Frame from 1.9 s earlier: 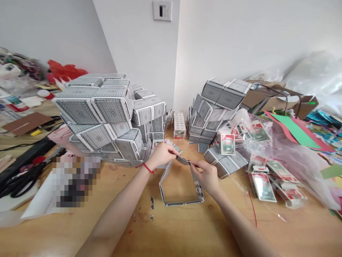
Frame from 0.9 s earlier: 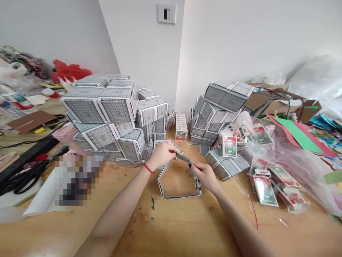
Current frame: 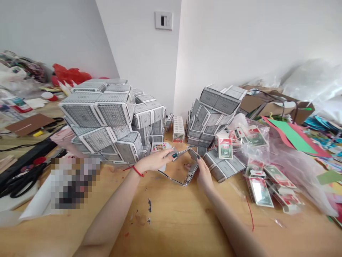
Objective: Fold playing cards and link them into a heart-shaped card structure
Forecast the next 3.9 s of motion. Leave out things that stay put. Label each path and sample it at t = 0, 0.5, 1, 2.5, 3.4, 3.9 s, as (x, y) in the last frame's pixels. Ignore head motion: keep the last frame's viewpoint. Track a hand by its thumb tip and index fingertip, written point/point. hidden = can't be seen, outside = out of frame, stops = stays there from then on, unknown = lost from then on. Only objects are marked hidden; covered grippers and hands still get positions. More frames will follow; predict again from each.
heart-shaped ring of folded playing cards: (180, 167) (181, 174) (180, 178) (178, 184) stops
left hand: (173, 157)/(177, 151) (169, 157)/(175, 156) (161, 163)/(169, 160) (155, 163)/(167, 166) (159, 165)/(171, 170) (159, 165)/(170, 167)
right hand: (199, 159)/(194, 153) (201, 161)/(194, 152) (197, 162)/(191, 155) (198, 165)/(186, 166) (194, 166)/(185, 166) (193, 164)/(186, 163)

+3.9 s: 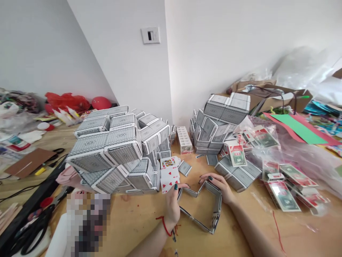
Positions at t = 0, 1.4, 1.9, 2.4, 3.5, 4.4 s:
heart-shaped ring of folded playing cards: (200, 206) (205, 209) (201, 208) (210, 225) (204, 196) (197, 197)
L-shaped panel of linked playing cards: (173, 133) (171, 131) (199, 178) (203, 190) (226, 178) (202, 179)
left hand: (176, 187)/(187, 186) (179, 188)/(189, 188) (174, 185)/(184, 186) (198, 197)/(196, 198) (191, 204)/(197, 181) (199, 207)/(191, 183)
right hand: (210, 179)/(202, 178) (176, 134)/(173, 137) (218, 163)/(215, 160) (214, 172)/(209, 167) (234, 186)/(230, 164) (209, 193)/(195, 174)

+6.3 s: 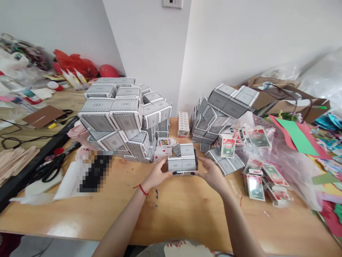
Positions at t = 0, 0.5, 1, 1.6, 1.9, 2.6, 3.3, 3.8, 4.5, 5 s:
left hand: (174, 173)/(172, 157) (174, 170)/(174, 161) (177, 170)/(177, 170) (177, 169)/(179, 167) stops
right hand: (194, 170)/(197, 158) (191, 174)/(192, 170) (192, 173)/(192, 169) (195, 173)/(194, 172) (194, 173)/(194, 172) (195, 173)/(194, 172) (193, 172)/(195, 174) (190, 172)/(195, 172) (196, 171)/(194, 172) (198, 169)/(200, 172)

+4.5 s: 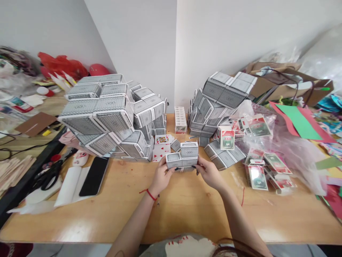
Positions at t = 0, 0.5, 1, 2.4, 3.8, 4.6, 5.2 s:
heart-shaped ring of folded playing cards: (182, 166) (183, 166) (184, 167) (182, 166) (184, 167) (188, 165) (190, 164)
L-shaped panel of linked playing cards: (183, 156) (184, 156) (185, 157) (183, 157) (184, 156) (191, 154) (197, 155)
left hand: (174, 168)/(178, 163) (175, 168)/(177, 164) (174, 168)/(174, 161) (173, 169)/(172, 163) (175, 174)/(173, 158) (179, 175)/(179, 161) (180, 173)/(178, 159)
right hand: (196, 167)/(193, 168) (197, 164)/(200, 167) (199, 166)/(200, 169) (196, 166)/(197, 170) (195, 167)/(200, 155) (181, 171)/(206, 150) (185, 171)/(211, 154)

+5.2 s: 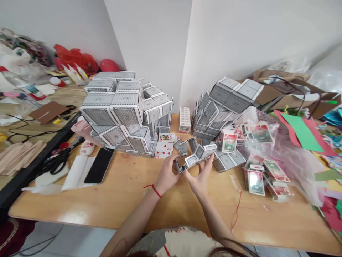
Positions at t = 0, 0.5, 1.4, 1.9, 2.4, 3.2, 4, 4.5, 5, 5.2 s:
heart-shaped ring of folded playing cards: (191, 163) (190, 163) (190, 162) (188, 161) (188, 159) (187, 162) (184, 161) (183, 163) (180, 164) (180, 164)
L-shaped panel of linked playing cards: (198, 154) (197, 154) (195, 152) (193, 150) (192, 148) (192, 147) (190, 147) (188, 148) (183, 148) (183, 148)
left hand: (181, 171)/(180, 157) (181, 170)/(179, 156) (181, 170)/(181, 155) (180, 169)/(182, 154) (180, 170)/(184, 156) (182, 173)/(186, 156) (183, 168)/(180, 155) (181, 169)/(177, 156) (174, 160)/(175, 157) (174, 159)/(174, 157)
right hand: (186, 168)/(212, 154) (185, 168)/(212, 154) (184, 168)/(208, 152) (184, 168)/(205, 150) unknown

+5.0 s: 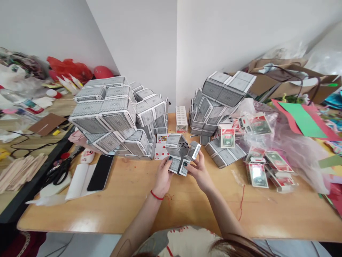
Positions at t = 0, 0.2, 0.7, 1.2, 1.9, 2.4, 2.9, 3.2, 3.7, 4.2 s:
right hand: (187, 165)/(196, 150) (186, 165)/(195, 149) (186, 166)/(195, 149) (185, 167)/(196, 150) (185, 166)/(195, 149) (186, 165)/(194, 149) (185, 165)/(194, 149) (186, 164)/(195, 150) (181, 169)/(179, 161) (181, 169)/(181, 162)

